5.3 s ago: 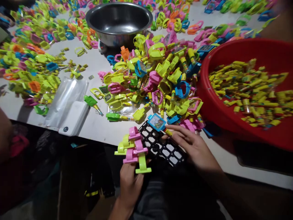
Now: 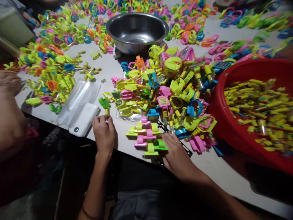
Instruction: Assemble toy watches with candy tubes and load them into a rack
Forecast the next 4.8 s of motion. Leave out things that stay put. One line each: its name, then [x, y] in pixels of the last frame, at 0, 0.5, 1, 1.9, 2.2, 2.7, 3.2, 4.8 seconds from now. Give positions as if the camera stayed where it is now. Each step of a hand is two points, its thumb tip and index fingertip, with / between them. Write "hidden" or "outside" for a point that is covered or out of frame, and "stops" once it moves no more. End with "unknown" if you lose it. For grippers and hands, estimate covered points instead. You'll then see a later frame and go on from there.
black plastic grid rack: [165, 136] [163, 132] [166, 135] [162, 142] [164, 143] [166, 146] [171, 154] [170, 162]
blue toy watch with candy tube: [153, 115] [152, 113] [149, 112] [148, 113] [149, 114] [149, 118] [153, 125] [153, 125]
yellow toy watch with candy tube: [156, 129] [153, 124] [152, 123] [147, 128] [148, 130] [149, 133] [155, 138] hidden
green toy watch with candy tube: [161, 145] [158, 142] [156, 140] [153, 143] [153, 146] [154, 150] [161, 156] [163, 187]
green toy watch with candy tube: [104, 103] [90, 174] [149, 177] [155, 165] [157, 161] [156, 165] [164, 175] [163, 204]
blue toy watch with candy tube: hidden hidden hidden [183, 131] [183, 131] [183, 131] [182, 132] [180, 139]
left hand: [111, 118]/[112, 117] [130, 160]/[126, 153] [155, 169]/[160, 162] unknown
right hand: [166, 152]/[154, 144] [165, 148]/[154, 146] [165, 147]/[154, 144] [182, 153]/[173, 149] [181, 154]/[172, 150] [191, 138]/[185, 125] [189, 132]/[184, 121] [168, 143]/[163, 139]

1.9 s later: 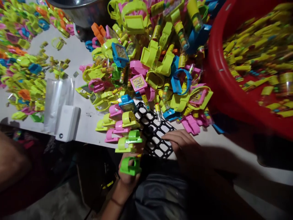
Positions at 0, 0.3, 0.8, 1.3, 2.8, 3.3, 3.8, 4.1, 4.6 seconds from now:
black plastic grid rack: [149, 131] [150, 133] [153, 135] [158, 143] [156, 154] [157, 156] [158, 159] stops
blue toy watch with candy tube: [126, 102] [127, 103] [129, 108] [135, 115] stops
yellow toy watch with candy tube: [129, 120] [130, 122] [132, 125] [140, 130] hidden hidden hidden hidden hidden
green toy watch with candy tube: [134, 137] [134, 141] [137, 144] [145, 150] [146, 183] [145, 186] [143, 190] [142, 192] [142, 192]
green toy watch with candy tube: [138, 160] [140, 156] [140, 160] [149, 169] [146, 203] [142, 210] outside outside outside
blue toy watch with candy tube: [172, 114] [172, 114] [172, 114] [169, 116] [166, 126] [157, 131] [148, 136] [145, 133] [145, 133]
yellow toy watch with candy tube: hidden hidden hidden hidden [129, 159] [133, 165] [133, 162] [126, 169] [176, 141]
right hand: [172, 140]/[161, 138] [171, 141]/[160, 138] [180, 122]/[170, 109] [177, 114]/[170, 102] [153, 132]/[148, 129] unknown

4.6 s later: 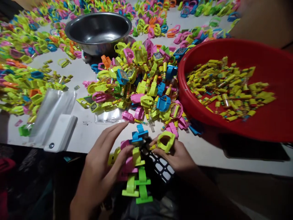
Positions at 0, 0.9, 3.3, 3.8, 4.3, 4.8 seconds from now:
black plastic grid rack: [153, 162] [153, 162] [153, 162] [153, 162] [153, 162] [144, 142]
blue toy watch with candy tube: [136, 137] [136, 137] [136, 137] [136, 137] [136, 137] [120, 119]
green toy watch with candy tube: [142, 177] [142, 177] [142, 177] [142, 177] [142, 177] [131, 150]
green toy watch with candy tube: [144, 196] [144, 196] [144, 196] [144, 196] [144, 196] [134, 169]
blue toy watch with candy tube: [142, 131] [142, 131] [142, 131] [142, 131] [142, 131] [129, 109]
yellow toy watch with candy tube: [166, 142] [145, 146] [126, 129] [126, 129] [126, 129] [132, 126]
pink toy watch with candy tube: hidden hidden hidden [96, 151] [158, 207] [154, 154]
left hand: [131, 146]/[131, 123] [141, 136]/[148, 126] unknown
right hand: [152, 147]/[153, 144] [154, 153]/[144, 145] [149, 150]/[138, 152] [143, 145]/[133, 143] [155, 195]/[151, 196] [146, 156]/[143, 157]

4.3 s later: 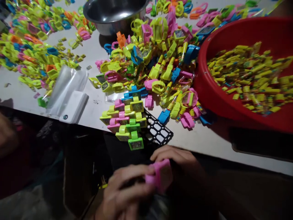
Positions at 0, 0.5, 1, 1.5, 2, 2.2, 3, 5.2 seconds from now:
black plastic grid rack: [151, 127] [152, 125] [155, 126] [152, 121] [138, 123] [142, 123] [145, 119] [161, 123]
blue toy watch with candy tube: [127, 98] [129, 100] [131, 101] [128, 101] [106, 98] [108, 99] [113, 100] [132, 94]
green toy watch with candy tube: [133, 125] [137, 131] [140, 134] [134, 131] [117, 123] [120, 124] [130, 125] hidden
green toy watch with candy tube: [136, 142] [139, 147] [143, 148] [138, 147] [126, 138] [129, 138] [139, 138] hidden
blue toy watch with candy tube: [136, 92] [138, 92] [140, 92] [137, 93] [112, 91] [114, 90] [118, 91] [141, 88]
yellow toy watch with candy tube: [137, 105] [140, 109] [143, 110] [139, 109] [118, 102] [120, 102] [126, 104] [142, 103]
pink toy watch with candy tube: [160, 175] [160, 138] [153, 143] [147, 140] [132, 129] [135, 128] [145, 128] [149, 134]
blue toy watch with candy tube: [164, 117] [164, 117] [164, 117] [164, 117] [165, 117] [175, 117] [158, 132] [154, 153]
left hand: [141, 195]/[153, 187] [135, 147]/[137, 145] [135, 148]/[137, 146] [136, 147]/[135, 147] [128, 140]/[128, 142] [128, 140]/[129, 141] [131, 142]/[134, 141] [123, 111]/[123, 86]
right hand: [157, 167]/[154, 167] [151, 137]/[148, 137] [148, 136]/[144, 141] [158, 130]/[149, 128] [171, 115]/[165, 111] [168, 117]/[157, 114] [144, 139]/[145, 136] [183, 111]/[177, 100]

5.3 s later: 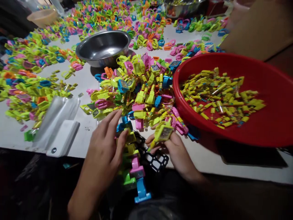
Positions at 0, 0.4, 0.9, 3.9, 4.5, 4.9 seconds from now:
black plastic grid rack: [149, 154] [146, 160] [140, 154] hidden hidden [138, 154]
green toy watch with candy tube: [129, 180] [124, 190] hidden hidden hidden [116, 174]
pink toy watch with candy tube: [137, 169] [134, 179] [130, 174] hidden hidden [126, 163]
blue toy watch with candy tube: [142, 192] [137, 196] hidden hidden hidden [131, 186]
yellow toy watch with candy tube: [163, 133] [152, 134] [154, 142] hidden hidden [125, 124]
yellow toy watch with candy tube: hidden hidden hidden [144, 147] [136, 148] [130, 138]
left hand: [123, 136]/[122, 115] [133, 141]/[137, 124] [133, 141]/[135, 125] unknown
right hand: [161, 137]/[153, 130] [140, 139]/[141, 136] [145, 146]/[143, 143] [133, 149]/[136, 150] [137, 146]/[127, 144] [154, 132]/[150, 130]

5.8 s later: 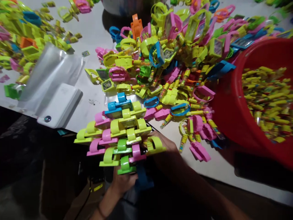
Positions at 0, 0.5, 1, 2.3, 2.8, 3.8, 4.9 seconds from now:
black plastic grid rack: [145, 139] [146, 138] [142, 136] [151, 129] [144, 132] [147, 130] [143, 132]
blue toy watch with candy tube: [110, 104] [109, 104] [101, 100] [107, 104] [99, 102] [97, 102] [94, 103]
green toy watch with candy tube: [117, 138] [118, 139] [113, 133] [123, 137] [112, 133] [113, 131] [107, 137]
green toy watch with candy tube: [121, 158] [123, 159] [119, 152] [129, 154] [119, 151] [124, 148] [117, 155]
blue toy watch with candy tube: [120, 97] [118, 97] [111, 93] [116, 94] [108, 95] [104, 93] [102, 94]
yellow toy watch with candy tube: [124, 113] [123, 113] [116, 108] hidden hidden hidden hidden
pink toy watch with candy tube: [131, 147] [133, 146] [128, 140] [138, 141] [127, 139] [131, 135] [125, 141]
blue toy watch with candy tube: [137, 170] [140, 170] [136, 160] [145, 160] [135, 158] [142, 153] [135, 161]
yellow toy watch with candy tube: [133, 104] [133, 103] [125, 99] [131, 100] hidden hidden hidden
yellow toy watch with candy tube: [137, 121] [138, 120] [131, 114] [139, 116] hidden hidden hidden
yellow toy watch with candy tube: [154, 145] [142, 138] [136, 130] [146, 132] [134, 128] [136, 124] [131, 130]
blue toy watch with candy tube: [180, 110] [180, 110] [180, 110] [153, 155] [143, 146] [149, 140] [144, 149]
yellow toy watch with candy tube: [185, 127] [185, 127] [185, 127] [185, 127] [188, 128] [171, 150] [152, 168]
right hand: [149, 140]/[143, 146] [159, 133]/[151, 127] [161, 130]/[163, 123] [153, 150]/[147, 157] [187, 144]/[187, 133] [159, 153]/[162, 149] [191, 148]/[186, 144]

